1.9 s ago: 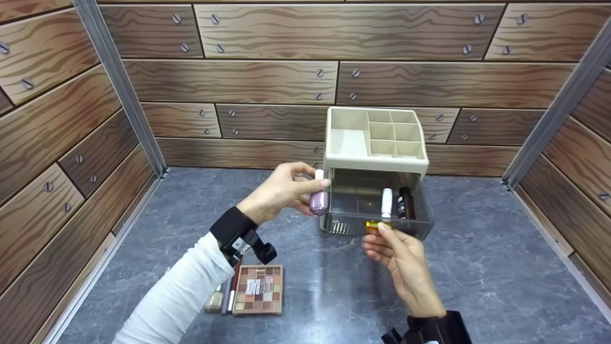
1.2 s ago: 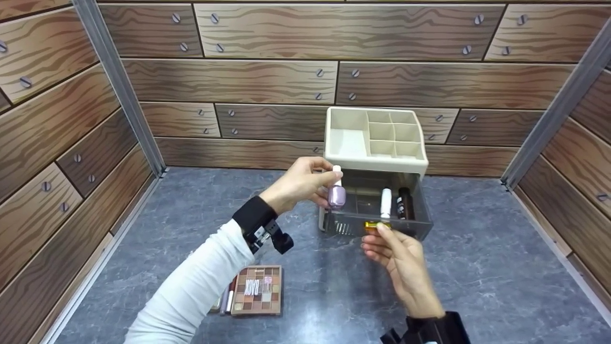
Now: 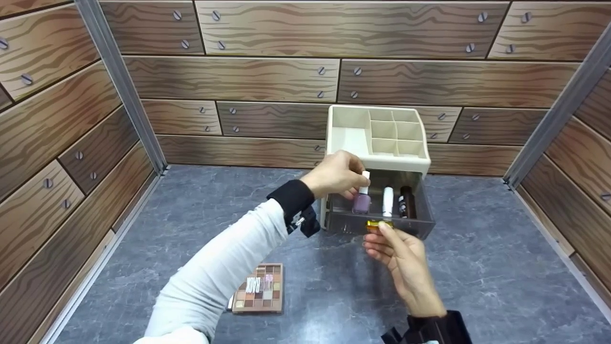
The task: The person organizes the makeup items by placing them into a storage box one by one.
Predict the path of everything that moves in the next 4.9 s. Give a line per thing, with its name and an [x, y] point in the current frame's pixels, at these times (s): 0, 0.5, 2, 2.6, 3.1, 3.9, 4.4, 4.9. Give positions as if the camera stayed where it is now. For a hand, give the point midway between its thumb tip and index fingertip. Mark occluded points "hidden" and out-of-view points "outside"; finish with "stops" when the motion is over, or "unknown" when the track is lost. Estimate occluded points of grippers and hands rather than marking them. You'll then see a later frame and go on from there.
purple nail polish bottle: [362, 196] [366, 201] [376, 209] stops
left hand: [373, 187] [373, 194] [369, 186] [314, 184] [265, 226] [233, 278] [230, 289] [229, 286]

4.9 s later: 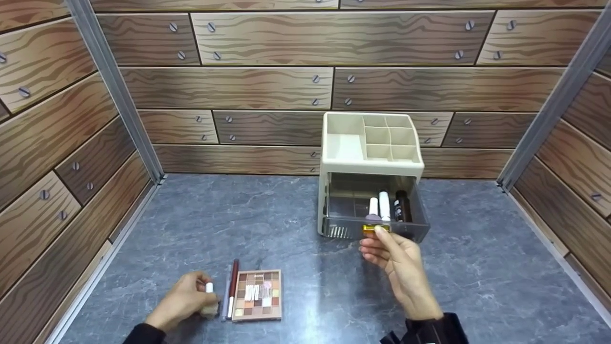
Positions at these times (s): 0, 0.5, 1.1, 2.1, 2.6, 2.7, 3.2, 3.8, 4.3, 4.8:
cream nail polish bottle: [209, 301] [209, 295] [217, 273] [264, 231] [291, 217] [294, 216] [317, 197] [340, 190] [352, 191] [353, 201]
left hand: [227, 295] [230, 284] [233, 262] [274, 226] [301, 213] [304, 212] [327, 194] [349, 186] [363, 189] [366, 195]

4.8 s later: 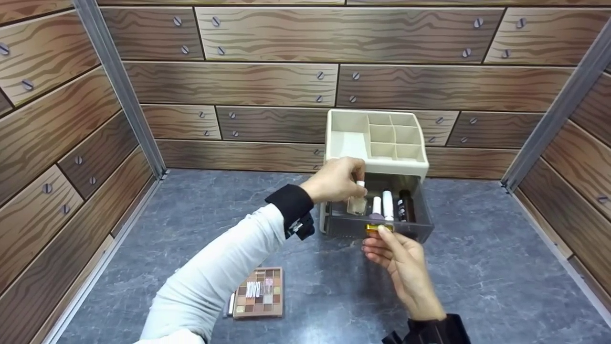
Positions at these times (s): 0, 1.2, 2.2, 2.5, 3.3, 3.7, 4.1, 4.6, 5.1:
smoky clear drawer with gold handle: [377, 210] [377, 210] [377, 210] [378, 209] [377, 203] [376, 198] [374, 190] [376, 187] [375, 183]
left hand: [369, 193] [369, 171] [348, 145] stops
right hand: [383, 234] [384, 233] [383, 233] [383, 234] [381, 220] [381, 213] [378, 199] [378, 192] [377, 185]

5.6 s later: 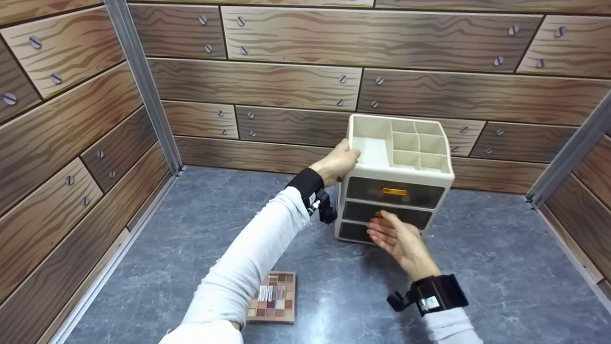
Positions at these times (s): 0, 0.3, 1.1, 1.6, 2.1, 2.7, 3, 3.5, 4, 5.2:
smoky clear drawer with gold handle: [387, 215] [386, 215] [386, 223] [387, 228] [390, 236] stops
left hand: [366, 154] [366, 154] [366, 154] [366, 154] [366, 154] [366, 155] [366, 156] [366, 159] [330, 177] [256, 278]
right hand: [386, 218] [391, 216] [392, 231] [390, 241] [393, 253] [390, 263] stops

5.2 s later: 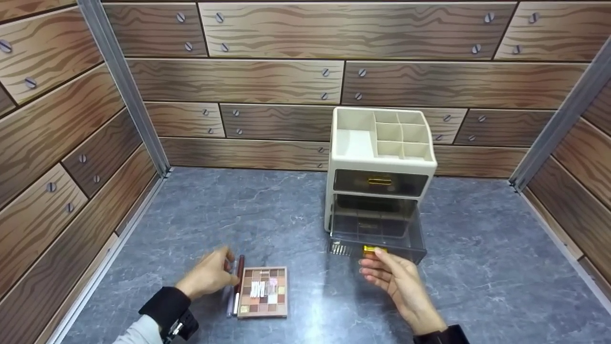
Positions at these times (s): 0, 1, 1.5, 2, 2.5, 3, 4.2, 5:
lavender makeup pencil: [232, 290] [227, 288] [225, 281] [229, 273] [256, 256] [276, 245] [343, 222] [365, 220]
left hand: [247, 274] [241, 283] [239, 275] [242, 267] [265, 249] [287, 238] [352, 219] [370, 219]

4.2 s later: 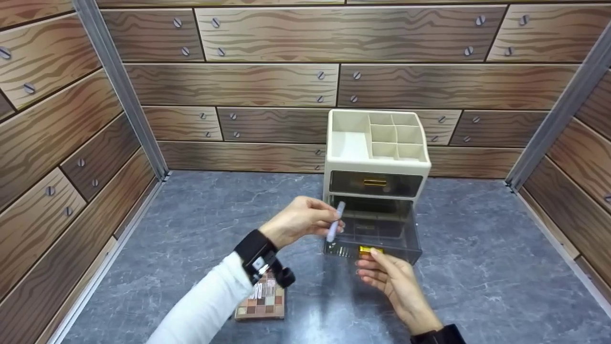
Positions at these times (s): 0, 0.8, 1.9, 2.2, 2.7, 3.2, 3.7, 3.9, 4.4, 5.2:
lavender makeup pencil: [336, 222] [357, 220] [399, 230] stops
left hand: [348, 220] [366, 219] [377, 219] [365, 215] [305, 216] [269, 249] [249, 276] [247, 281] [241, 286] [245, 274]

